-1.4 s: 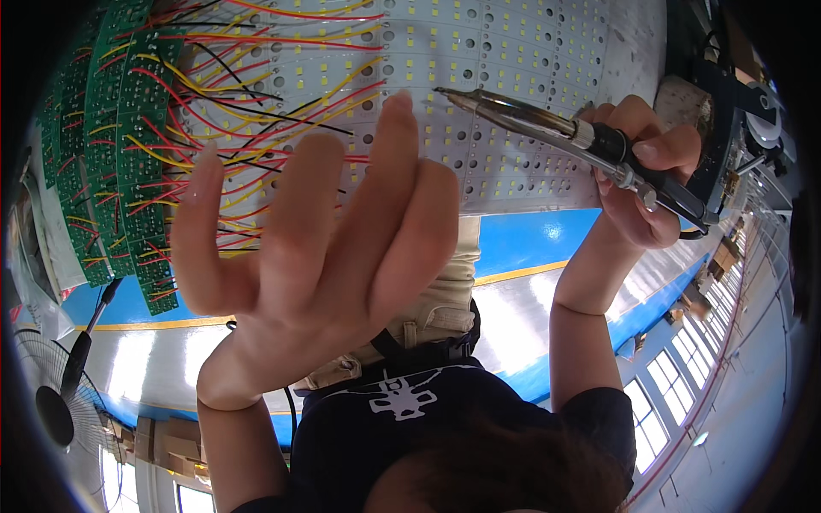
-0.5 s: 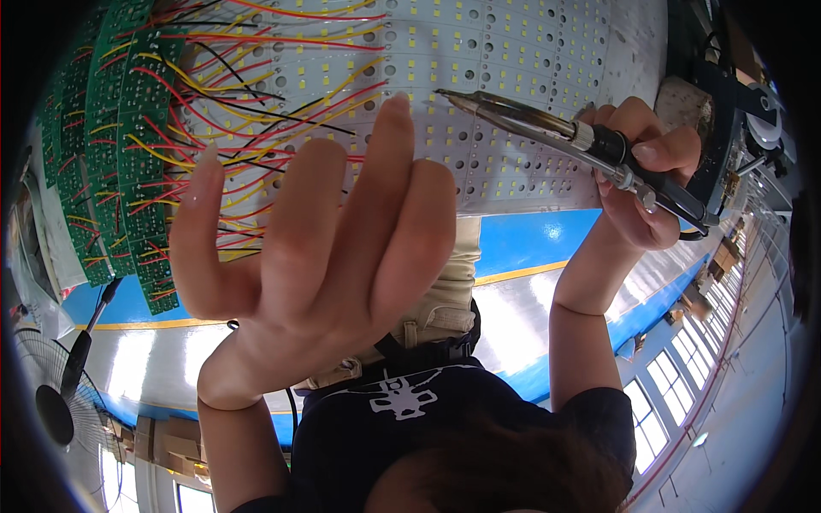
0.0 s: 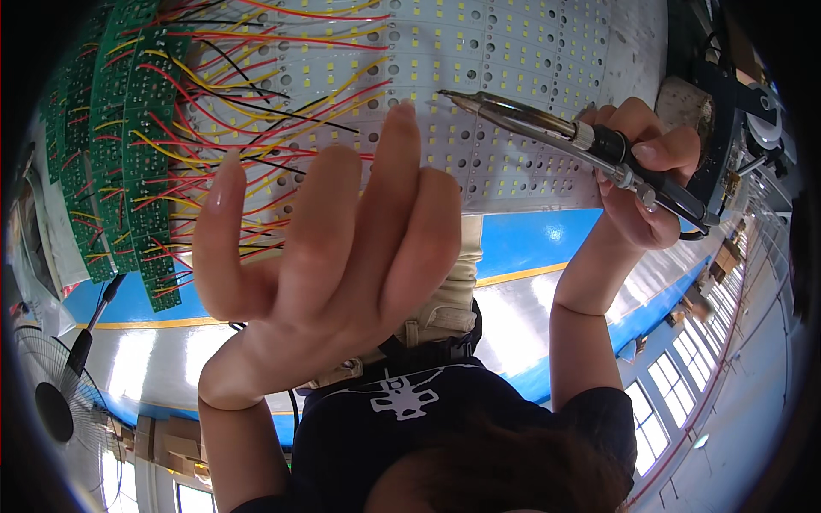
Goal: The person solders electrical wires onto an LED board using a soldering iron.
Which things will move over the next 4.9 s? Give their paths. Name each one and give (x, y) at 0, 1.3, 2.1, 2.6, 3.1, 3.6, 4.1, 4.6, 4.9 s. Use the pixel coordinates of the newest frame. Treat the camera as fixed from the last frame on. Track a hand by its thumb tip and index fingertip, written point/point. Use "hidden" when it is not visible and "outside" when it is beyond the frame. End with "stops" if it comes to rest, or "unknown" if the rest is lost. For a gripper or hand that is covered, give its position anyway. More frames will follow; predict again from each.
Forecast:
soldering iron with solder feed tube: (604, 144) (604, 144) (680, 242) (701, 198) (647, 79) (593, 107) stops
red wire: (366, 156) (366, 156) (366, 156) (366, 156) (366, 156) (368, 140) (365, 126) (367, 120) (370, 115)
left hand: (403, 194)/(410, 170) (386, 202)/(387, 181) (312, 291)/(341, 306) (262, 213)/(272, 202) (295, 171)/(288, 148) (337, 155)/(350, 139) (339, 140)/(334, 124) (351, 123)/(352, 103) (334, 115)/(336, 107)
right hand: (648, 209)/(647, 158) (644, 210)/(642, 162) (677, 263)/(679, 254) (705, 241)/(701, 211) (688, 107)/(647, 110) (650, 124)/(606, 84) (653, 116)/(624, 115) stops

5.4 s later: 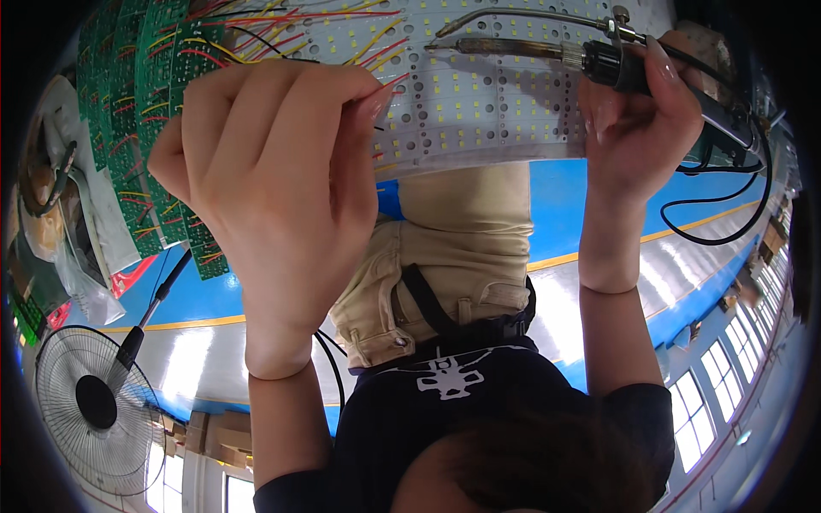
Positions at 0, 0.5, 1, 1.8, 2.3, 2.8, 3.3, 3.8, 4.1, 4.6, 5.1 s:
soldering iron with solder feed tube: (607, 64) (596, 66) (598, 67) (601, 69) (608, 75) (589, 138) (576, 142) (574, 146) stops
left hand: (356, 99)/(362, 94) (370, 94)/(372, 89) (364, 94)/(371, 92) (367, 93)/(375, 91) (373, 95)/(380, 89) (379, 92)/(386, 87) (381, 86)/(381, 87) (385, 91)/(391, 91) (388, 84)/(389, 85) (387, 88)/(388, 90) (389, 88)/(394, 83)
right hand: (667, 63)/(627, 52) (649, 56)/(631, 46) (653, 60)/(621, 61) (659, 68)/(619, 58) (671, 81)/(628, 49) (590, 170)/(632, 151) (563, 163)/(567, 169) (559, 175)/(568, 172) (549, 178)/(561, 174) (558, 167)/(584, 166) (552, 172)/(596, 163)

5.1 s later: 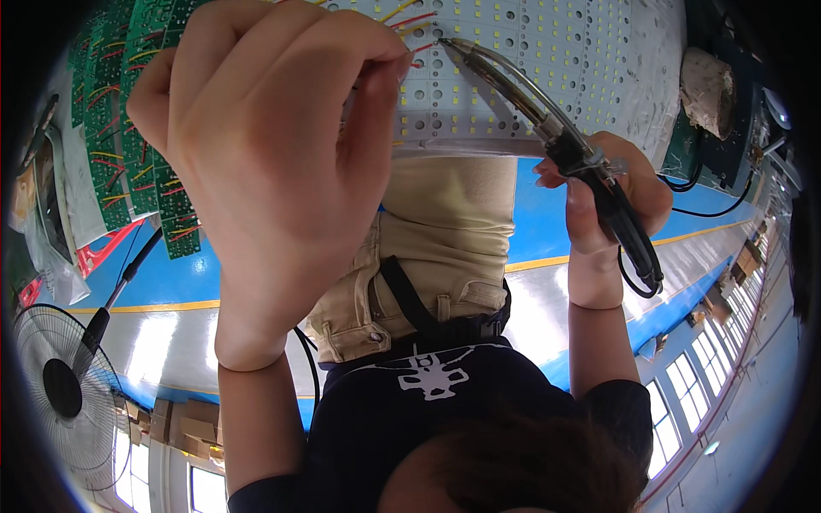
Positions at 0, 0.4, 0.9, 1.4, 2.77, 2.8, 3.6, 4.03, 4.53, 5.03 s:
soldering iron with solder feed tube: (571, 153) (665, 130) (693, 74) (618, 77) (616, 85) (616, 85) (618, 88) stops
left hand: (404, 63)/(414, 57) (402, 67)/(410, 62) (381, 62)/(387, 60) (384, 67)/(385, 63) (400, 64)/(399, 60) (402, 64)/(399, 60) (402, 64)/(399, 60) (402, 64)/(400, 59) (403, 67)/(405, 62) unknown
right hand: (547, 173)/(592, 169) (722, 152)/(683, 113) (737, 142)/(697, 66) (672, 63)/(640, 59) (649, 71)/(644, 80) (649, 71)/(644, 80) (654, 84)/(646, 84) (664, 91)/(642, 68) (653, 85)/(647, 87) (645, 82)/(638, 85)

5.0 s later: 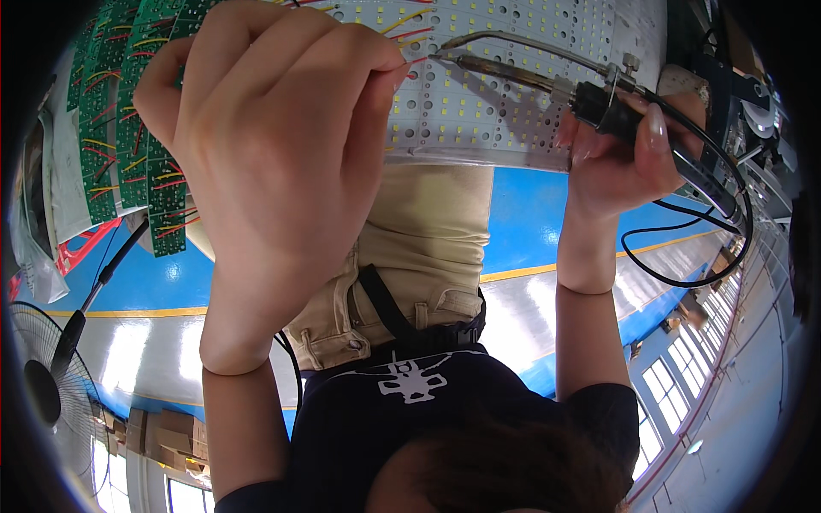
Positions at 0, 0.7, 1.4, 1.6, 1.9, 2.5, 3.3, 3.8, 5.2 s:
soldering iron with solder feed tube: (597, 105) (595, 107) (597, 99) (593, 97) (593, 97) (593, 95) (596, 99) (597, 97) (626, 95)
red wire: (413, 62) (414, 62) (403, 37) (400, 37) (402, 37) (403, 36) (403, 36) (405, 35) (394, 60)
right hand: (621, 97)/(615, 100) (621, 113)/(644, 108) (631, 97)/(628, 102) (625, 99)/(626, 101) (617, 94)/(627, 95) (626, 109)/(640, 89) (630, 96)/(626, 101) (635, 99)/(628, 103) (665, 105)/(631, 90)

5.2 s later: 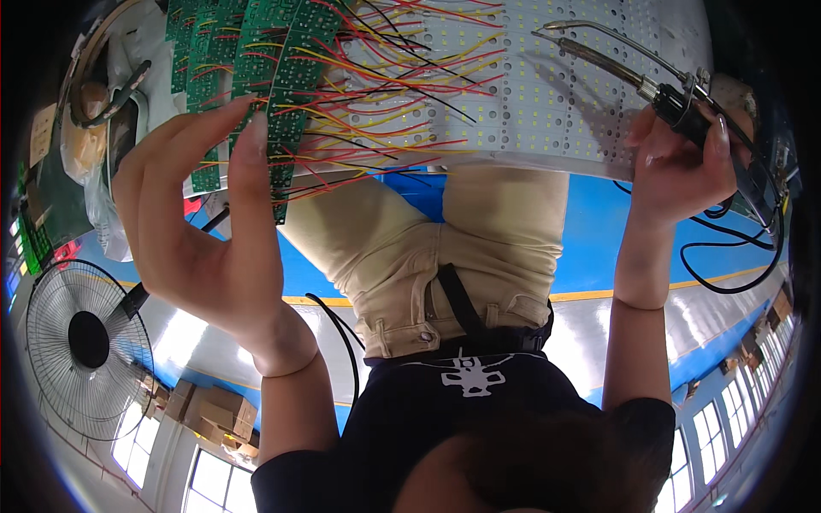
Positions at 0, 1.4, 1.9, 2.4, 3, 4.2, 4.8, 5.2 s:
soldering iron with solder feed tube: (672, 106) (658, 90) (650, 85) (643, 83) (636, 84) (634, 107) (637, 108) (640, 113)
yellow wire: (400, 132) (400, 132) (400, 132) (400, 132) (446, 96) (470, 89) stops
left hand: (265, 117)/(249, 94) (290, 117)/(290, 99) (285, 119)/(303, 92) (344, 141)/(355, 115) (398, 111)/(405, 99) (419, 105)/(431, 90) (416, 107)/(434, 88) (418, 103)/(436, 86)
right hand: (707, 113)/(675, 101) (688, 98)/(675, 91) (692, 99)/(668, 80) (690, 104)/(662, 77) (685, 97)/(660, 76) (690, 111)/(644, 91) (694, 111)/(657, 100) (688, 109)/(658, 102)

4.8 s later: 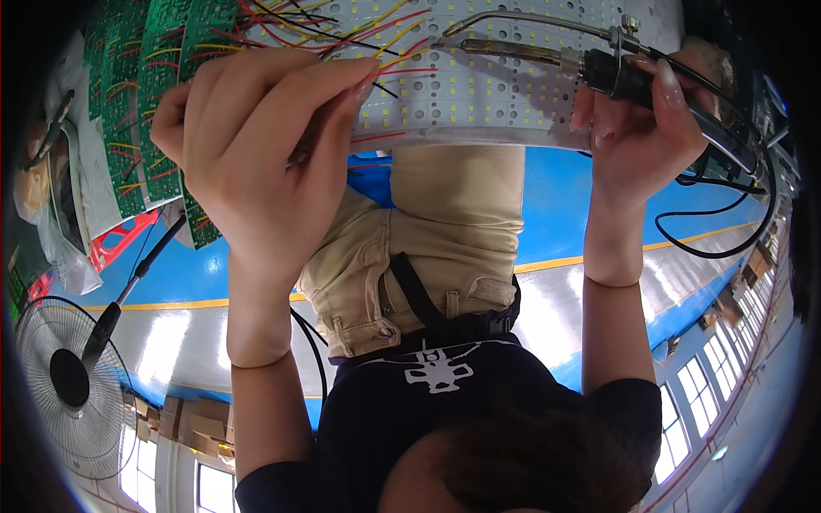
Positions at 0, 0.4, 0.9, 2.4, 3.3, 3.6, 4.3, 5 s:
yellow wire: (395, 60) (398, 60) hidden (400, 57) (398, 57) (400, 56) (400, 57) (421, 47)
right hand: (673, 77)/(629, 64) (665, 75)/(629, 67) (645, 77)/(635, 72) (654, 71)/(645, 86) (656, 79)/(641, 73) (655, 86)/(638, 72) (647, 82)/(636, 83) (650, 74)/(638, 90)

